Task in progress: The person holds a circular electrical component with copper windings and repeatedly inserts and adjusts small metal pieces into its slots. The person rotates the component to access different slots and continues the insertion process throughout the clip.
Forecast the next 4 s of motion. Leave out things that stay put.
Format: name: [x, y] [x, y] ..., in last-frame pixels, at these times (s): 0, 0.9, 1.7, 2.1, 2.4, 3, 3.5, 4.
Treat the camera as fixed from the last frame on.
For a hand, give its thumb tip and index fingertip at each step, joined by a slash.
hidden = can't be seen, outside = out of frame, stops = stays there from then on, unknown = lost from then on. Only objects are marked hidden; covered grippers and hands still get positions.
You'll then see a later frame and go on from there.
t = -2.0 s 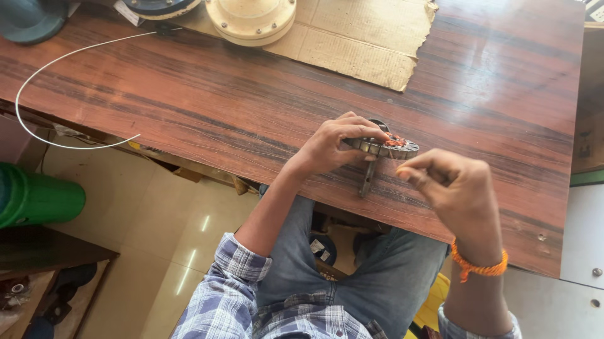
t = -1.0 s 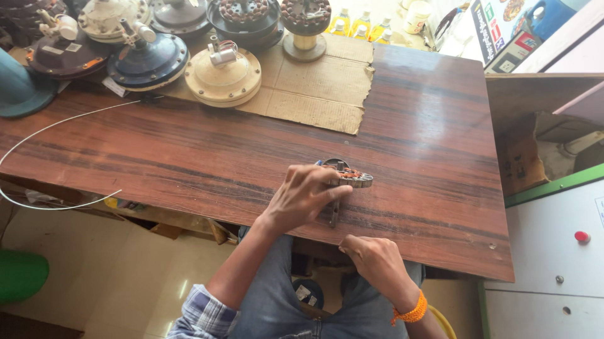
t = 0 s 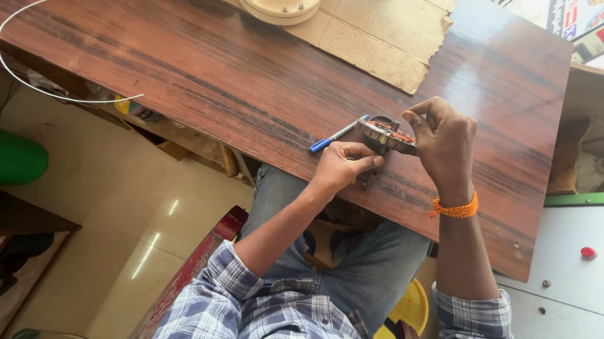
round motor stator with copper windings and shaft: [387, 137] [392, 138] [398, 144] [397, 145] [399, 145] [396, 141] stops
thin copper wire strand: hidden [409, 120] [409, 164] [404, 174] [399, 182] [391, 197] hidden hidden
left hand: [379, 161]/[378, 162] [384, 151]/[378, 150] [386, 156]/[412, 135] [386, 158]/[411, 136] [383, 156]/[407, 146] [375, 167]/[375, 160] [380, 162]/[376, 159] [390, 174]/[385, 166]
right hand: [410, 113]/[413, 114] [425, 102]/[429, 102] [418, 181]/[420, 178] [379, 200]/[380, 195] [386, 208]/[388, 205] [405, 218]/[407, 217] [409, 113]/[413, 115] [413, 110]/[418, 113]

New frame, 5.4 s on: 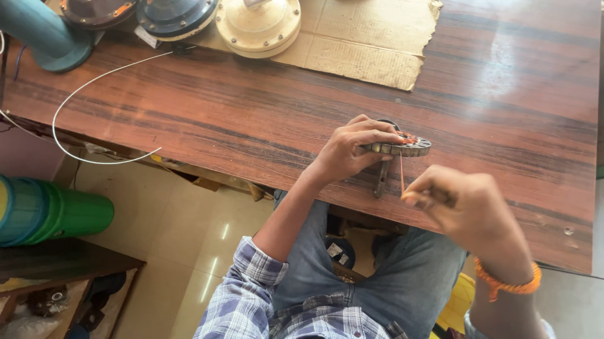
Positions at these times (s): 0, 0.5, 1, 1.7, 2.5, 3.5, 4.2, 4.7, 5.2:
round motor stator with copper windings and shaft: [396, 145] [396, 145] [396, 146] [394, 145] [398, 144] [386, 138] [395, 137] [403, 143] [399, 142]
left hand: [387, 160]/[401, 137] [386, 157]/[399, 136] [379, 158]/[396, 135] [376, 155]/[391, 133] [378, 158]/[396, 149] [385, 168]/[384, 164] [391, 149]/[391, 148] [400, 161]/[407, 125] [393, 153]/[402, 126]
right hand: [409, 199]/[413, 193] [405, 224]/[413, 212] [384, 167]/[395, 161] [406, 174]/[406, 159] [401, 186]/[395, 166] [401, 157]/[406, 153] [410, 110]/[414, 107] [444, 113]/[451, 114] [412, 168]/[409, 161]

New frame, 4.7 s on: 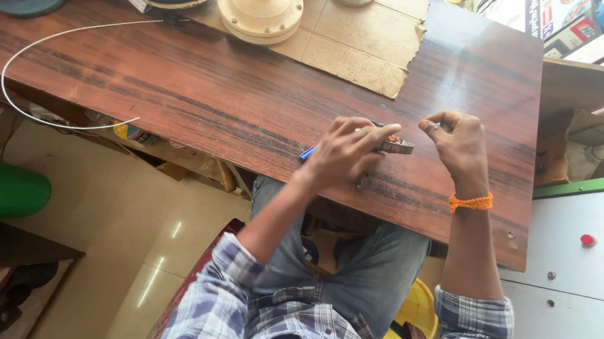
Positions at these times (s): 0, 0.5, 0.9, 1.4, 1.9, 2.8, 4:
round motor stator with copper windings and shaft: [389, 143] [383, 143] [386, 143] [377, 139] [375, 137] [384, 143] [381, 139]
left hand: [384, 160]/[396, 126] [376, 153]/[388, 129] [373, 157]/[394, 143] [363, 170]/[361, 166] [369, 154]/[368, 155] [378, 152]/[392, 120] [364, 172]/[372, 166]
right hand: [422, 124]/[427, 125] [394, 167]/[392, 161] [378, 176]/[376, 174] [386, 183]/[387, 176] [391, 119]/[394, 116] [431, 132]/[433, 134] [373, 188]/[371, 182]

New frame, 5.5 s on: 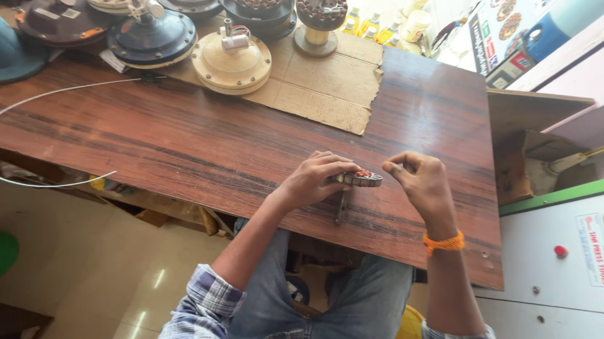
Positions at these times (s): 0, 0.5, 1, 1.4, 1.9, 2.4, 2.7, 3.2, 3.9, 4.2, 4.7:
left hand: [349, 188]/[358, 165] [341, 188]/[357, 169] [343, 190]/[360, 170] [336, 210]/[350, 203] [350, 202]/[348, 200] [347, 188]/[347, 191] [351, 186]/[348, 186] [353, 188]/[361, 164] [352, 186]/[363, 166] [348, 206]/[366, 196] [348, 202]/[346, 197]
right hand: [386, 165]/[387, 166] [355, 200]/[356, 195] [354, 209]/[351, 206] [349, 236]/[353, 233] [365, 187]/[367, 186] [359, 155]/[360, 152] [376, 145]/[379, 144] [402, 168]/[403, 167] [358, 210]/[355, 208] [356, 219]/[354, 215] [366, 197]/[369, 193]

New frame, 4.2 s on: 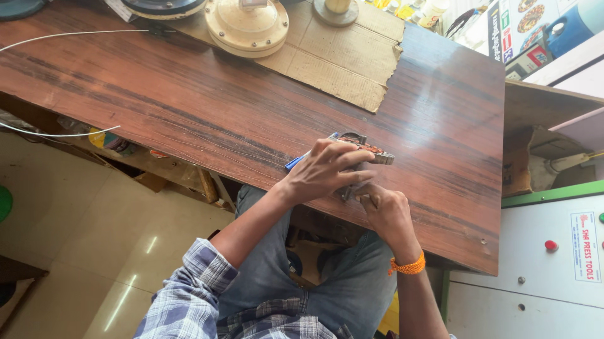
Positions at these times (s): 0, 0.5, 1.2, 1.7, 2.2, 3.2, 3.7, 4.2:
left hand: [355, 181]/[375, 173] [356, 178]/[354, 172] [361, 159]/[359, 162] [362, 163]/[374, 141] [358, 163]/[372, 143] [344, 186]/[350, 181] [354, 164]/[350, 164] [358, 160]/[351, 155]
right hand: [361, 196]/[359, 192] [375, 173]/[379, 170] [387, 129]/[388, 127] [405, 141]/[408, 140] [366, 177]/[367, 171] [369, 196]/[363, 188] [367, 138]/[367, 134] [374, 132]/[376, 130]

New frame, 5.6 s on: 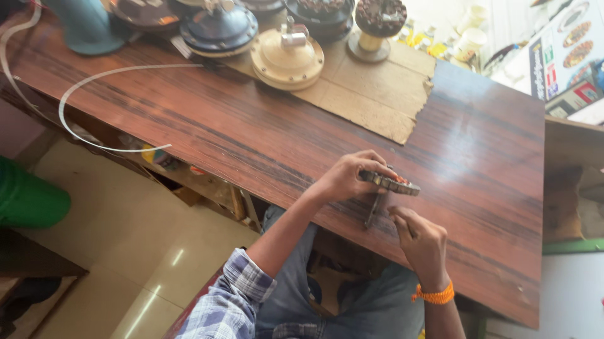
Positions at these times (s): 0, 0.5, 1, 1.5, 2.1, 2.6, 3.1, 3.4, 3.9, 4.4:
left hand: [383, 191]/[396, 175] [381, 193]/[389, 173] [379, 194]/[387, 173] [381, 195]/[389, 174] [379, 187]/[387, 170] [374, 176]/[380, 156] [403, 182]/[401, 163] [393, 180]/[394, 161] [371, 177]/[381, 164] [366, 174]/[378, 154]
right hand: [396, 216]/[393, 208] [395, 222]/[393, 210] [399, 223]/[397, 211] [400, 219]/[394, 210] [391, 213]/[385, 201] [384, 215]/[378, 202] [389, 214]/[382, 202] [385, 212]/[378, 200] [391, 218]/[381, 207] [395, 221]/[386, 208]

